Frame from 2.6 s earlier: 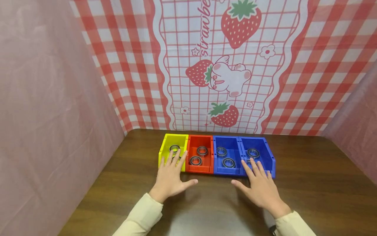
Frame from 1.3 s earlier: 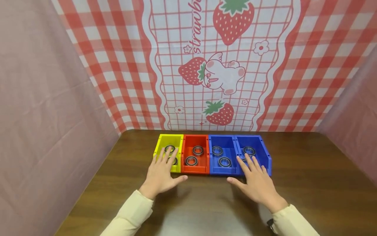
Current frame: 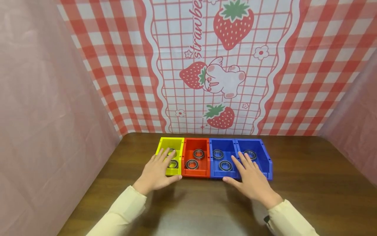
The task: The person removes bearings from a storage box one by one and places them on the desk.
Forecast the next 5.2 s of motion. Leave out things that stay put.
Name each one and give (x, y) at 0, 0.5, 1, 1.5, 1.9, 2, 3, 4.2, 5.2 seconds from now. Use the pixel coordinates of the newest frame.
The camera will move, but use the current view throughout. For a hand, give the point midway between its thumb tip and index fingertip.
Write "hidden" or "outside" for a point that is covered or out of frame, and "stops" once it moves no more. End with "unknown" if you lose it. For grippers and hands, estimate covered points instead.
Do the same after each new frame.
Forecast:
right hand: (231, 166) (227, 163) (220, 160) (215, 153) (214, 152) (213, 152) (211, 155) stops

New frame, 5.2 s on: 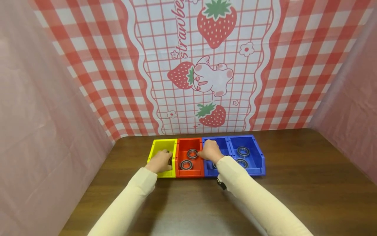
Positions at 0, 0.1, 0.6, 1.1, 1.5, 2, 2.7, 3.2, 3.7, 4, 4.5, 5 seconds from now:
black and silver ball bearing: (168, 163) (169, 162) (167, 161) (164, 161) (161, 164) (160, 166) (154, 175) (149, 182) (146, 189) stops
left hand: (175, 161) (175, 160) (174, 159) (173, 161) (170, 163) (168, 164) (162, 175) (157, 182) (155, 187) stops

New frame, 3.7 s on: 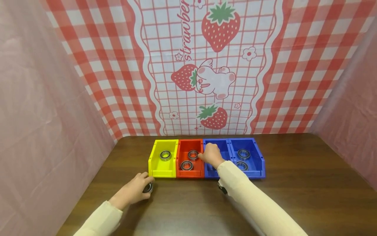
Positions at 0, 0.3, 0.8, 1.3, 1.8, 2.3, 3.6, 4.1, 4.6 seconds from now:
left hand: (156, 187) (154, 189) (155, 188) (156, 189) (157, 185) (169, 162) (174, 155) (172, 158) (173, 162)

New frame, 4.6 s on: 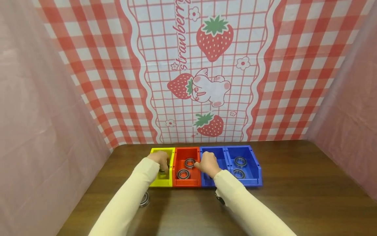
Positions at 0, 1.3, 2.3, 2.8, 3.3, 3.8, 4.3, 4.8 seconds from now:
black and silver ball bearing: (164, 167) hidden (163, 164) (163, 165) (162, 165) (161, 167) (160, 172) (161, 179)
left hand: (169, 169) (173, 159) (171, 164) (170, 166) (170, 166) (169, 168) (169, 173) (171, 182)

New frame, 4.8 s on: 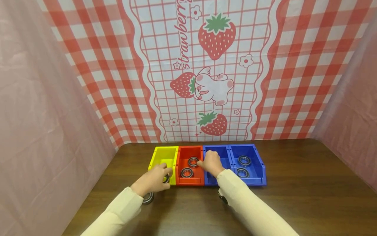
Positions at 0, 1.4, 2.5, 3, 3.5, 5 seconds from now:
black and silver ball bearing: (164, 178) (164, 197) stops
left hand: (174, 181) (173, 200) (190, 164) (194, 168) (195, 170) (200, 166)

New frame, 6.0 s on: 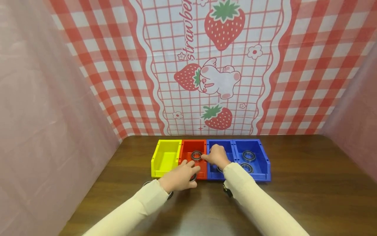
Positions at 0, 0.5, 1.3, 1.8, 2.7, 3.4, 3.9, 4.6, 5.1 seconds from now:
black and silver ball bearing: (191, 177) (190, 188) (185, 191) (183, 191) stops
left hand: (201, 177) (199, 192) (193, 195) (191, 194) (193, 193) (202, 166) (202, 158) (203, 160) (203, 162)

